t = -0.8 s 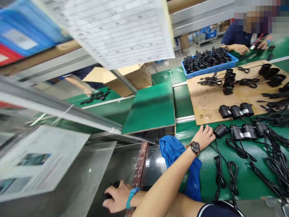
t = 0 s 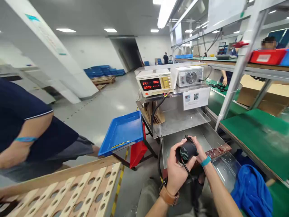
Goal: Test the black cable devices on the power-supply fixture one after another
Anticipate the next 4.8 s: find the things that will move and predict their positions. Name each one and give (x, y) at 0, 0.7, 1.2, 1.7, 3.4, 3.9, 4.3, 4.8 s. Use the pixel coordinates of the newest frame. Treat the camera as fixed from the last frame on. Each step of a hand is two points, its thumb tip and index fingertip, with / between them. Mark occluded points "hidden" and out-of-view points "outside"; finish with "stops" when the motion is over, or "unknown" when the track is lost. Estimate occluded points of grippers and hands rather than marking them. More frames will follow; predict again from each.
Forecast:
black pump motor with cable: (186, 151) (170, 150) (172, 149) (177, 136) (180, 148) (180, 147) (180, 146) (181, 149)
black pump head cover: (188, 140) hidden hidden (165, 134) hidden hidden hidden hidden
left hand: (195, 159)/(185, 145) (174, 152)/(169, 142) (171, 153)/(169, 141) (186, 171)/(185, 161) (181, 148)/(180, 149) (180, 148)/(180, 151) (180, 150)/(180, 153) (180, 150)/(180, 154)
right hand: (193, 136)/(185, 137) (172, 145)/(171, 140) (168, 148)/(170, 140) (172, 134)/(170, 130) (181, 146)/(181, 144) stops

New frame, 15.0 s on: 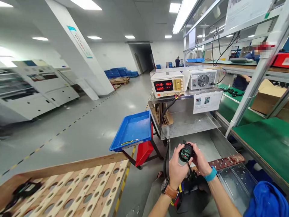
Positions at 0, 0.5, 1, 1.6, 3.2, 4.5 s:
black pump motor with cable: (186, 154) (186, 149) (189, 141) (189, 151) stops
black pump head cover: (189, 146) (187, 142) (186, 139) hidden hidden hidden
left hand: (189, 158)/(184, 146) (186, 155)/(182, 142) (208, 186)/(210, 186) (189, 152)/(188, 152) (191, 155)/(190, 159) (189, 155)/(189, 159)
right hand: (194, 144)/(187, 144) (184, 147)/(186, 141) (188, 140)/(188, 137) (189, 151)/(190, 148) (189, 151)/(190, 150) unknown

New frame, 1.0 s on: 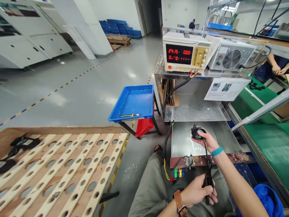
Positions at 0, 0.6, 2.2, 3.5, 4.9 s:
black pump motor with cable: (199, 133) (192, 141) (192, 142) (193, 143) (198, 136)
black pump head cover: (195, 130) hidden hidden hidden (202, 140)
left hand: (216, 188)/(214, 184) (196, 144)/(193, 143) (196, 147)/(193, 150) (194, 146)/(192, 148) (204, 138)/(200, 134)
right hand: (198, 133)/(197, 129) (192, 139)/(192, 136) (191, 139)/(192, 138) unknown

